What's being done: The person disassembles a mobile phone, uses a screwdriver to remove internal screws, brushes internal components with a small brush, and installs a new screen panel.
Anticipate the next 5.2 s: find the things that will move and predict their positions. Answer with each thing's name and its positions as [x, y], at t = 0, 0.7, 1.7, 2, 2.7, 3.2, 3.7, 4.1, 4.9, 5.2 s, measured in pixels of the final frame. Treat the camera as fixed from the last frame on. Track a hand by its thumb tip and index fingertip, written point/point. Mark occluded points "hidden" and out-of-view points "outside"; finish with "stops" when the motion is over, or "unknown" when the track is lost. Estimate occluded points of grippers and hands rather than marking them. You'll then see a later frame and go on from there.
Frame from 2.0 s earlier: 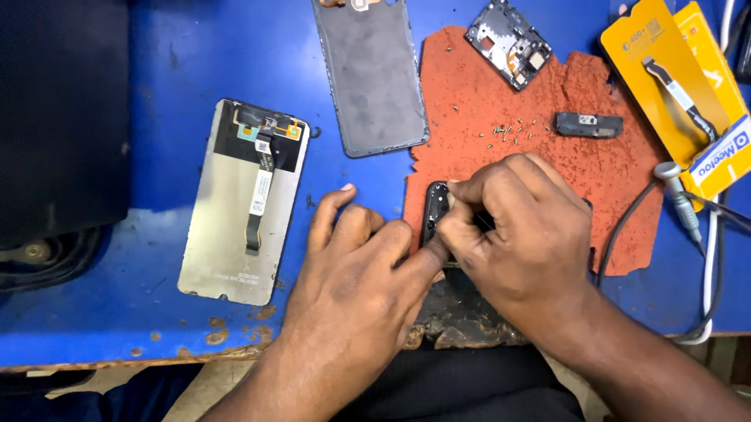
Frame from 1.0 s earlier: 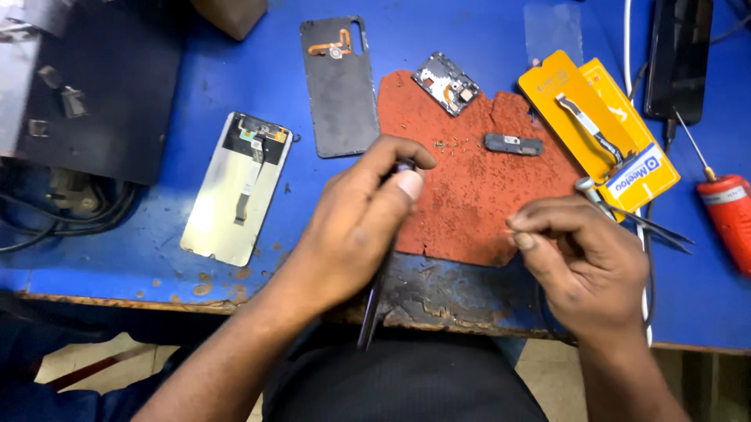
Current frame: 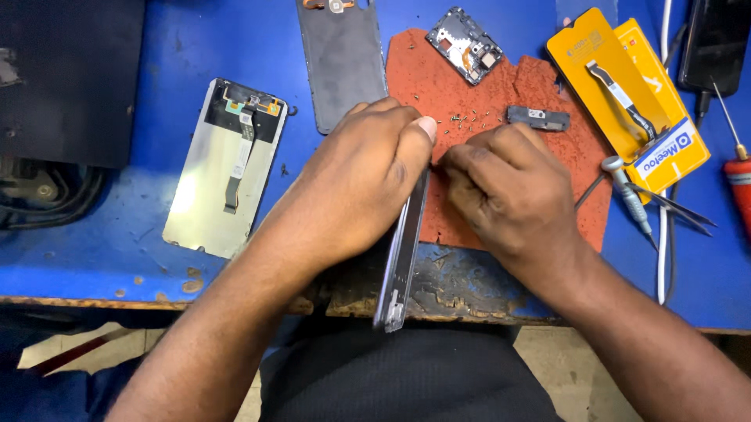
black phone frame: [406, 234] [406, 239] [406, 242] [407, 241] [411, 245] [411, 244] [412, 243] [411, 244] stops
left hand: [423, 124]/[411, 150] [429, 134]/[418, 161] [430, 142]/[425, 158] [430, 137]/[422, 162] [434, 149]/[423, 160] [436, 150]/[425, 160] [436, 150]/[422, 161] [436, 150]/[425, 161] [437, 151]/[425, 159] [436, 145]/[426, 153]
right hand: [453, 171]/[452, 157] [457, 175]/[456, 157] [462, 177]/[463, 163] [457, 172]/[459, 156] [460, 173]/[462, 157] [448, 230]/[450, 213] [456, 187]/[458, 166] [455, 207]/[455, 189] [448, 219]/[448, 195] [439, 275]/[436, 255]

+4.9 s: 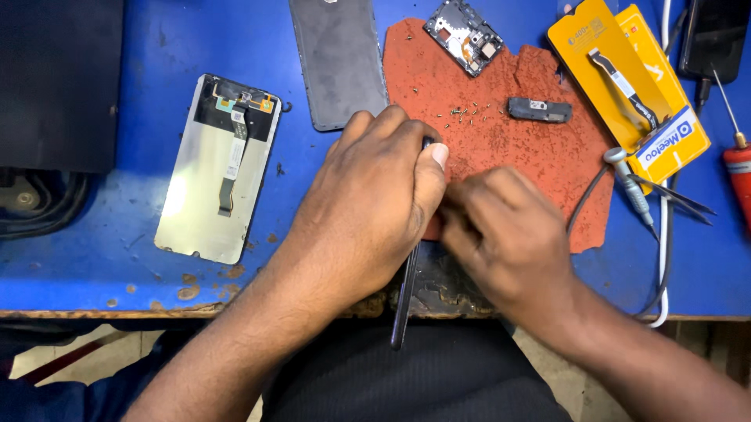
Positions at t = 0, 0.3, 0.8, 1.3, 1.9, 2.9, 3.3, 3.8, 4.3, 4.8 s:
black phone frame: [413, 251] [411, 253] [432, 249] [442, 341] [382, 410] hidden hidden [269, 320] outside [456, 366]
thin metal blade: hidden hidden [432, 312] [516, 289] hidden hidden hidden hidden [547, 229] [547, 229]
purple toothbrush: hidden hidden hidden hidden hidden hidden hidden [113, 269] outside [709, 135]
left hand: [440, 151]/[426, 159] [439, 145]/[427, 152] [452, 144]/[442, 145] [406, 286]/[415, 260] outside outside outside outside outside [442, 325]/[383, 93]
right hand: [449, 220]/[449, 195] [441, 277]/[438, 256] [451, 325]/[450, 306] [534, 302]/[538, 286] [246, 421]/[92, 394] outside outside [278, 362]/[182, 290] outside [659, 225]/[708, 168]

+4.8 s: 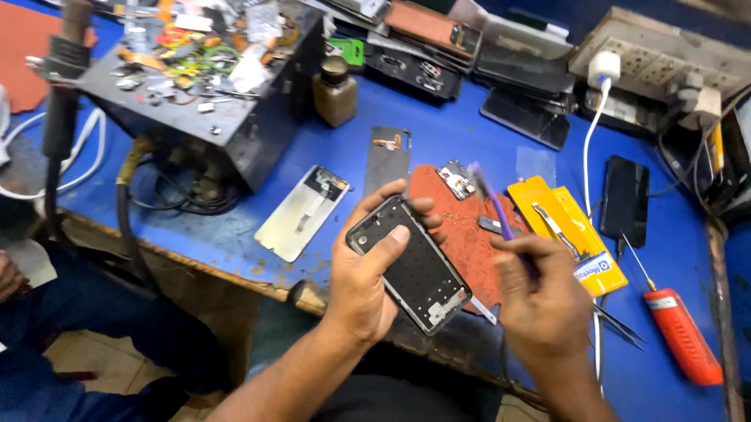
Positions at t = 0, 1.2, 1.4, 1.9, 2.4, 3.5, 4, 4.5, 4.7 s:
black phone frame: [408, 265] [380, 159] [389, 169] [402, 183] [392, 180] [427, 246] [426, 248] [428, 263] [429, 275]
purple toothbrush: [505, 223] [516, 240] [481, 240] [485, 210] [501, 261] [532, 195] [450, 228] [539, 254] [546, 255]
left hand: [403, 229]/[401, 184] [368, 130]/[356, 89] [380, 133]/[373, 94] [381, 144]/[387, 118] [314, 123]/[382, 117] [383, 166]/[459, 179] [371, 160]/[454, 184] [399, 193]/[446, 206] [399, 202]/[455, 218]
right hand: [495, 254]/[512, 237] [525, 278]/[532, 264] [494, 282]/[494, 265] [490, 248]/[499, 236] [508, 300]/[513, 283] [533, 234]/[539, 223] [457, 270]/[460, 256] [534, 292]/[541, 284] [494, 303]/[501, 297]

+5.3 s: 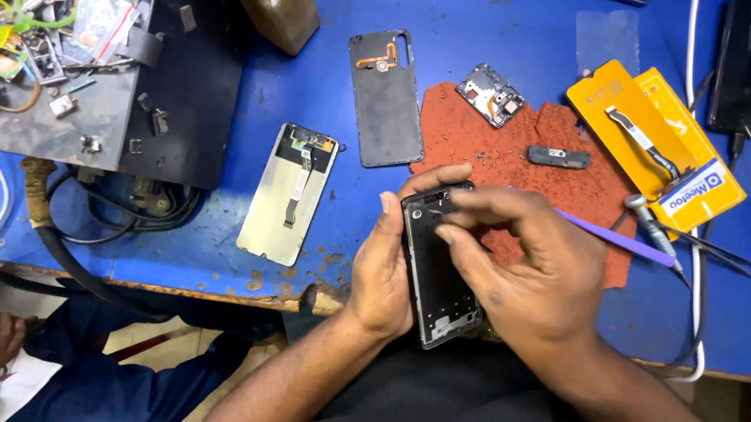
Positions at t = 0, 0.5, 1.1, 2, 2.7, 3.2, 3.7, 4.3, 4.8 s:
black phone frame: [444, 267] [446, 264] [440, 266] [442, 273] [429, 249] [396, 232] [362, 185] [346, 178] [348, 185]
thin metal blade: [439, 213] [421, 213] [421, 213] [420, 213] [481, 250] [516, 272] stops
purple toothbrush: [598, 233] [598, 233] [598, 233] [598, 233] [598, 233] [568, 227] [377, 241] [556, 239] [556, 239]
left hand: [379, 192]/[458, 175] [379, 198]/[461, 171] [377, 197]/[457, 178] [385, 198]/[461, 182] [371, 168]/[456, 160] [320, 153]/[404, 128] [254, 176]/[344, 106] [241, 148]/[323, 98] [246, 147]/[330, 102]
right hand: [452, 233]/[469, 209] [438, 227]/[441, 207] [426, 230]/[429, 212] [429, 218]/[441, 214] [421, 283]/[420, 266] [567, 248]/[561, 225] [405, 267]/[400, 247] outside outside

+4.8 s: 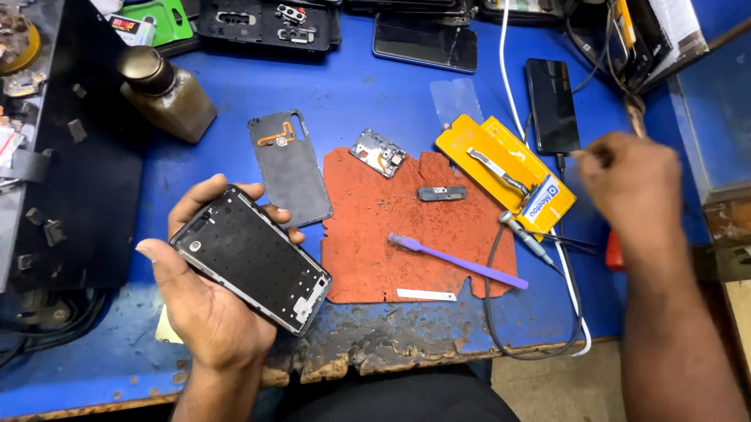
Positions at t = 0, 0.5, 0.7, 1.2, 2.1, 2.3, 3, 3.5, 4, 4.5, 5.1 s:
black phone frame: [251, 260] [245, 271] [246, 276] [247, 281] [259, 287] [237, 327] [229, 366] [255, 409] [227, 397] [226, 364] [237, 334]
black smartphone: [552, 105] [552, 105] [552, 105] [541, 97] [422, 207] [313, 217] hidden outside outside outside outside
black charging cable: [561, 165] [580, 157] [581, 164] [584, 186] stops
left hand: [136, 248]/[221, 189] [115, 245]/[207, 181] [113, 237]/[210, 175] [122, 242]/[221, 178] [130, 262]/[222, 194] [101, 303]/[203, 228] [125, 322]/[212, 282] [150, 331]/[209, 280] [144, 350]/[192, 284] [154, 337]/[202, 271] [137, 308]/[206, 254]
right hand: [575, 160]/[593, 155] [573, 153]/[588, 159] [592, 150]/[594, 147] [546, 114]/[571, 93] [418, 230]/[456, 149] [372, 230]/[400, 147] outside outside outside outside outside

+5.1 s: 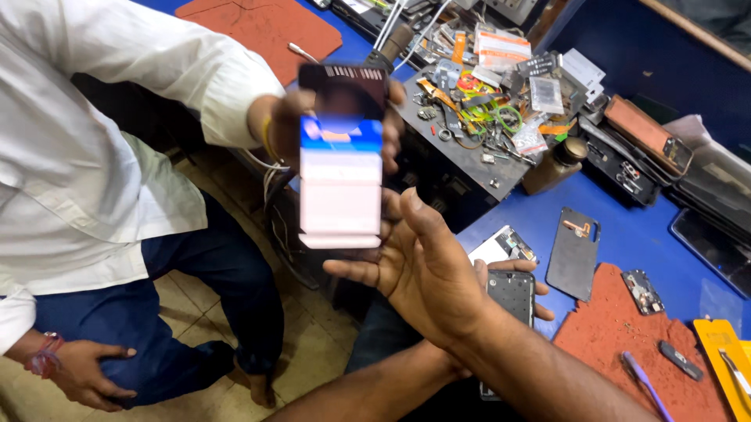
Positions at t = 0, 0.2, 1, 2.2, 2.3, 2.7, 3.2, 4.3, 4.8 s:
black phone frame: [509, 322] [472, 361] [593, 349] [607, 321] [607, 324] [589, 347] [590, 351] [582, 347] [583, 350]
purple toothbrush: [651, 393] [651, 393] [707, 410] outside outside stops
red electric glue remover tool: outside outside outside outside outside outside hidden [614, 398] [618, 403]
left hand: [475, 257]/[530, 264] [475, 272]/[509, 261] [613, 325]/[611, 292] [610, 290]/[597, 252] [606, 288]/[594, 254] [561, 291]/[581, 283] [551, 292]/[576, 286] [550, 294]/[563, 284] [550, 296]/[562, 286]
right hand: [410, 189]/[339, 188] [426, 276]/[404, 255] [697, 418]/[714, 413] outside outside outside unknown

